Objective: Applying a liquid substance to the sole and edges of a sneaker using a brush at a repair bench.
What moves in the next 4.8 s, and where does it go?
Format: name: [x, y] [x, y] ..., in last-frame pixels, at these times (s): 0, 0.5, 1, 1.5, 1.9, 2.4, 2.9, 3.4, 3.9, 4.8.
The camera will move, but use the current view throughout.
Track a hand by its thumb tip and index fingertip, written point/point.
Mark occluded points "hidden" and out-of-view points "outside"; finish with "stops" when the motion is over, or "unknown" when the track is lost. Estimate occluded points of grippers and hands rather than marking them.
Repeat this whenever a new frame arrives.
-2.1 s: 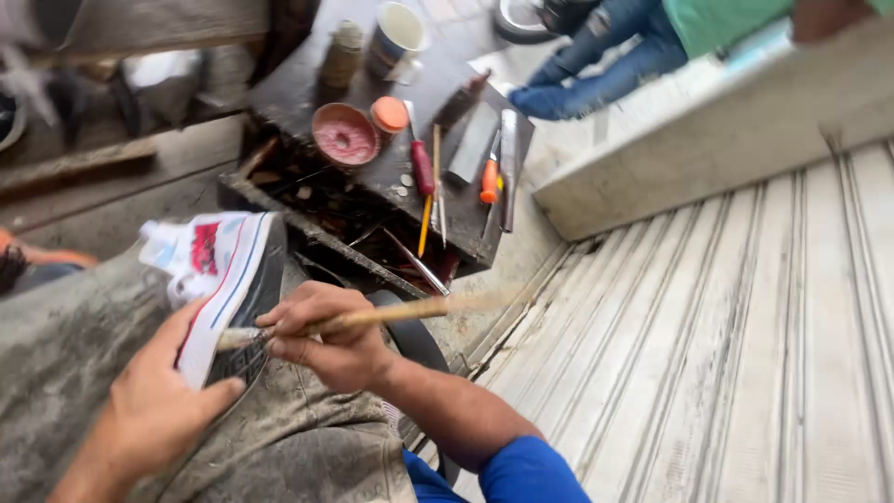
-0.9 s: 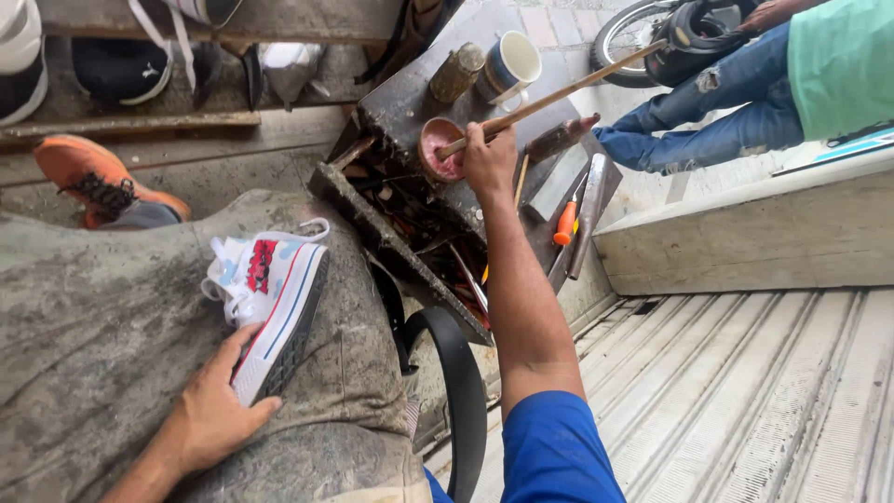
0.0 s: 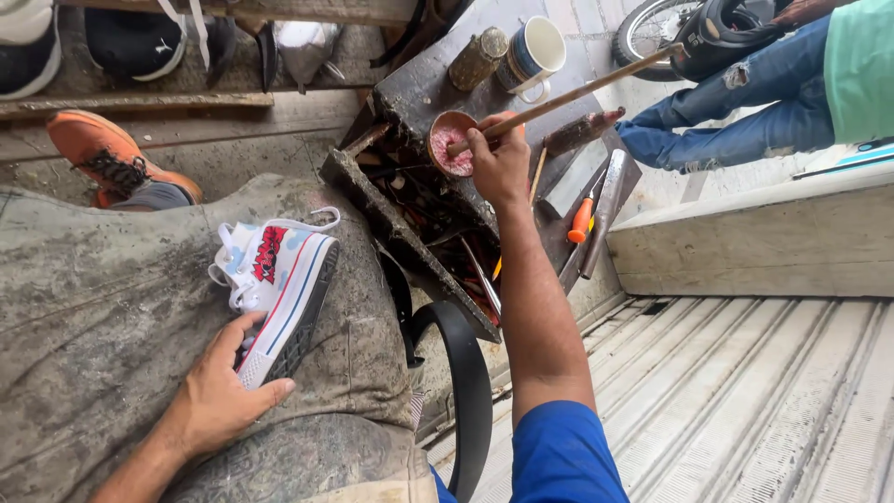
long wooden paintbrush: [559, 101] [594, 142] [507, 308] [445, 350] [438, 355] [426, 360] [422, 388] [421, 417] [413, 402] [482, 242]
left hand: [283, 385]/[260, 315] [285, 378]/[255, 312] [291, 342]/[264, 310] [275, 334]/[271, 319] [276, 333]/[272, 319] [275, 336]/[271, 322] [255, 318]/[269, 323] [242, 301]/[263, 316] [243, 305]/[275, 312] [259, 318]/[278, 280]
right hand: [474, 127]/[481, 129] [519, 119]/[519, 126] [382, 298]/[398, 292] [324, 339]/[326, 341] [321, 325]/[322, 333] [332, 299]/[326, 311] [290, 386]/[296, 391] [296, 410]/[295, 423] [300, 373]/[304, 379] [382, 341]/[383, 322]

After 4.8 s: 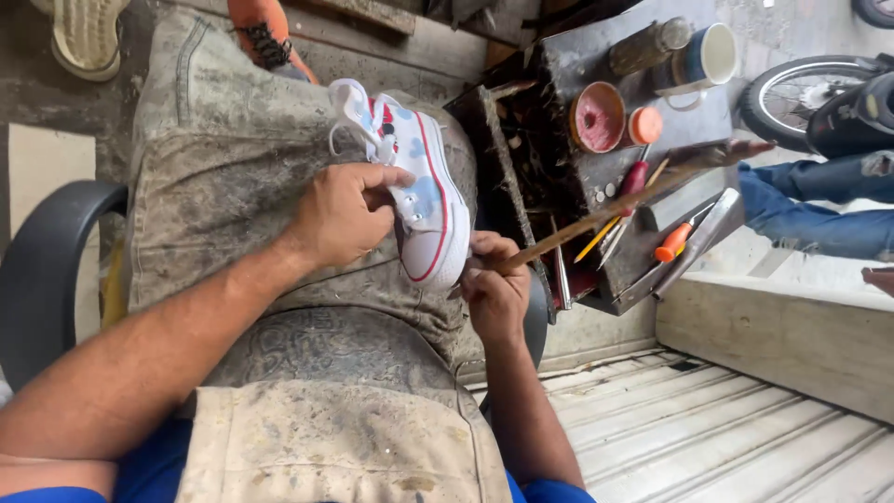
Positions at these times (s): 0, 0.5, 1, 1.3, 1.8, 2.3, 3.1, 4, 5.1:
white cartoon-print sneaker: [416, 189] [407, 207] [397, 224] [392, 234] [400, 234] [403, 252] [360, 231] [352, 234] [362, 237]
long wooden paintbrush: [608, 212] [546, 210] [511, 214] [524, 192] [525, 166] [530, 162] [726, 165] [780, 117] [487, 309]
right hand: [473, 274]/[481, 256] [433, 268]/[450, 224] [423, 273]/[431, 241] [424, 260]/[424, 241] [439, 244]/[441, 229] [435, 251]/[450, 239] [626, 124]/[634, 120] [654, 92]/[658, 98] [409, 232]/[419, 241]

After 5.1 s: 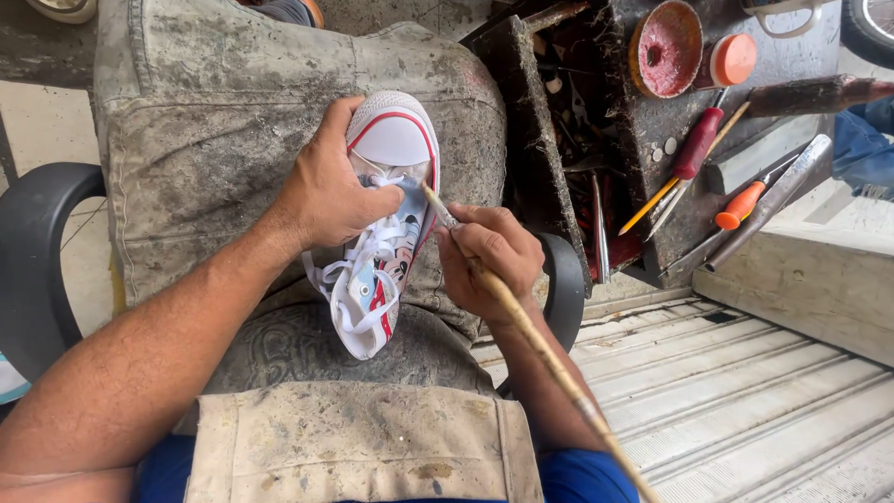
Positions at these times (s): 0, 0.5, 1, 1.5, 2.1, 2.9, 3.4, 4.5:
white cartoon-print sneaker: [387, 224] [386, 226] [387, 228] [387, 224] [323, 194] [287, 186] [287, 195] [284, 200]
long wooden paintbrush: [534, 335] [602, 328] [616, 311] [541, 292] [790, 168] [794, 220] stops
dark brown nozzle bottle: [810, 95] [810, 95] [810, 95] [810, 95] [810, 95] [812, 85] [742, 55] [743, 40]
left hand: [395, 193]/[369, 109] [394, 194]/[368, 109] [393, 197]/[366, 109] [400, 237]/[356, 115] [337, 198]/[336, 181] [298, 188]/[305, 186] [308, 192]/[264, 120] [303, 201]/[252, 90]
right hand: [442, 226]/[453, 238] [444, 230]/[460, 235] [430, 240]/[445, 250] [456, 269]/[472, 269] [689, 230]/[705, 210] [786, 85]/[844, 64] [721, 66]/[733, 27] [713, 40]/[726, 19]

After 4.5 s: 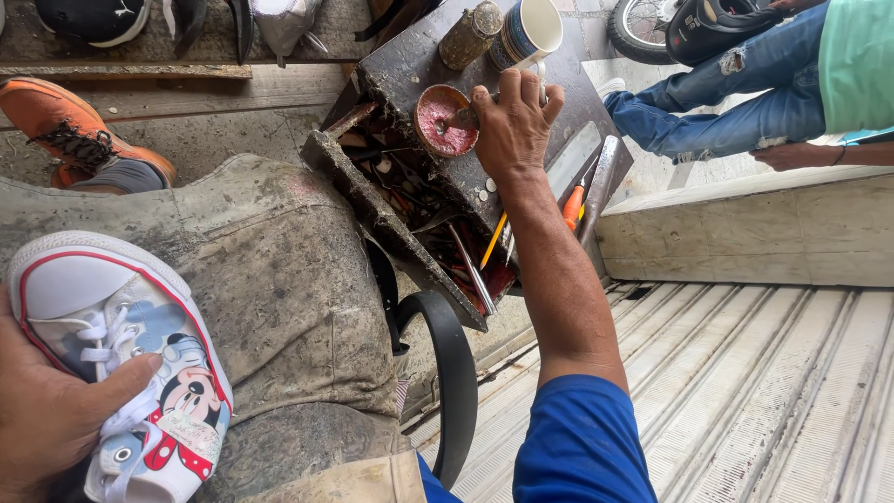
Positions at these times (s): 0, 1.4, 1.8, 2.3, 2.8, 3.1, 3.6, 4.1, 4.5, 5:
white cartoon-print sneaker: [130, 363] [141, 354] [137, 354] [190, 316] [231, 292] [217, 310] [200, 322] [229, 317] [230, 350] [234, 351]
long wooden paintbrush: [508, 251] [508, 251] [508, 251] [521, 219] [518, 329] [500, 212] [497, 63] [1, 488] [350, 412] [331, 435]
dark brown nozzle bottle: [496, 103] [541, 126] [579, 110] [576, 114] stops
left hand: [153, 356]/[65, 277] [164, 356]/[143, 321] [150, 354]/[158, 366] [195, 319]/[140, 267] [225, 301]/[148, 208] [220, 317]/[133, 224] [204, 327]/[112, 233] [212, 335]/[139, 231] [223, 364]/[171, 249] [224, 367]/[174, 253]
right hand: [482, 106]/[481, 91] [526, 139]/[543, 109] [557, 110]/[592, 99] [524, 249]/[531, 233] [554, 252]/[576, 243] [495, 159]/[504, 149] [475, 106]/[482, 97] [487, 215]/[501, 220] [311, 371]/[323, 359] [282, 379]/[292, 379]

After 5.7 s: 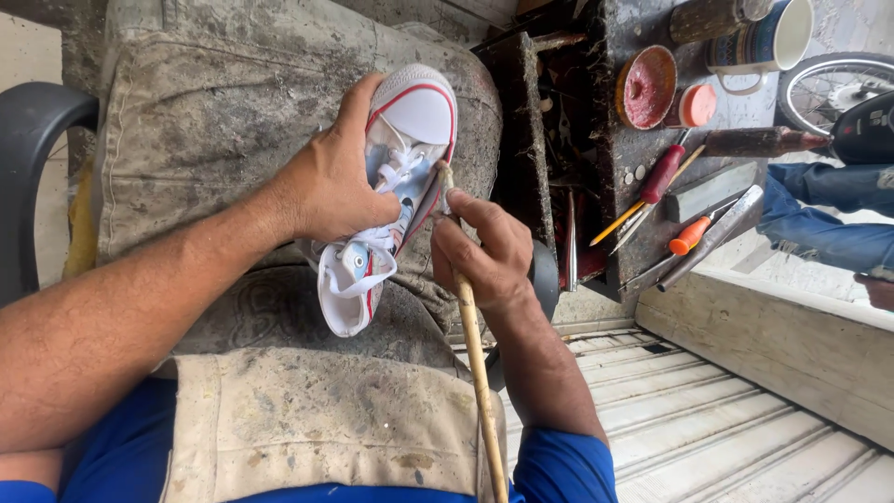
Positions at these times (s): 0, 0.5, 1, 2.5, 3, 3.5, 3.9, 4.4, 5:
white cartoon-print sneaker: [394, 193] [394, 198] [386, 202] [369, 180] [369, 170] [408, 155] [439, 169] [430, 176] [409, 181]
long wooden paintbrush: [472, 335] [503, 332] [626, 313] [792, 193] [823, 108] [786, 218] [582, 314] [503, 313] [556, 320]
left hand: [389, 200]/[382, 73] [388, 205]/[380, 78] [384, 205]/[377, 77] [379, 193]/[348, 52] [374, 174]/[349, 37] [395, 158]/[387, 21] [430, 173]/[463, 14] [423, 168]/[459, 28] [406, 182]/[419, 60]
right hand: [444, 219]/[444, 222] [448, 209]/[449, 212] [456, 212]/[468, 221] [683, 130]/[693, 123] [707, 81]/[716, 89] [685, 143]/[699, 141] [494, 213]/[494, 218] [470, 197]/[464, 207] [491, 209]/[476, 221]

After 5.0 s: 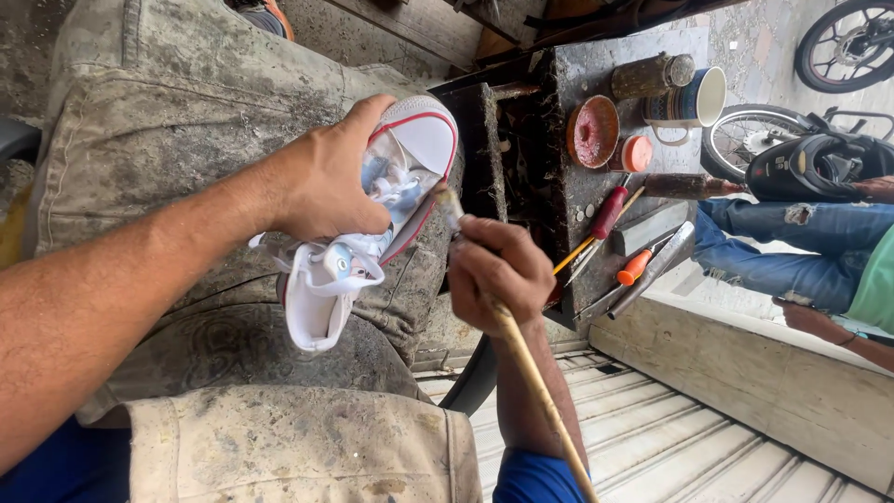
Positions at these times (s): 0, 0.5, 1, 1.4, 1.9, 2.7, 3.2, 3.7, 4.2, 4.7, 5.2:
white cartoon-print sneaker: [380, 217] [386, 225] [392, 225] [385, 224] [371, 219] [351, 212] [347, 209] [361, 208] [347, 209] [360, 208] [381, 218]
long wooden paintbrush: [520, 349] [494, 359] [486, 364] [472, 364] [528, 303] [558, 305] [478, 369] [430, 340] [513, 312] [486, 329] [429, 342]
left hand: [377, 219]/[390, 104] [385, 219]/[409, 102] [389, 225]/[410, 124] [383, 223]/[401, 131] [362, 227]/[391, 131] [344, 220]/[360, 117] [343, 216]/[353, 116] [358, 216]/[353, 112] [343, 217]/[346, 116] [356, 218]/[354, 112] [376, 222]/[380, 118]
right hand: [459, 246]/[445, 258] [420, 258]/[413, 264] [415, 260]/[404, 266] [414, 253]/[405, 260] [395, 270]/[399, 273] [412, 248]/[424, 250] [407, 251]/[402, 261] [404, 235]/[404, 238] [420, 232]/[415, 240] [412, 245]/[405, 252] [401, 242]/[398, 244]

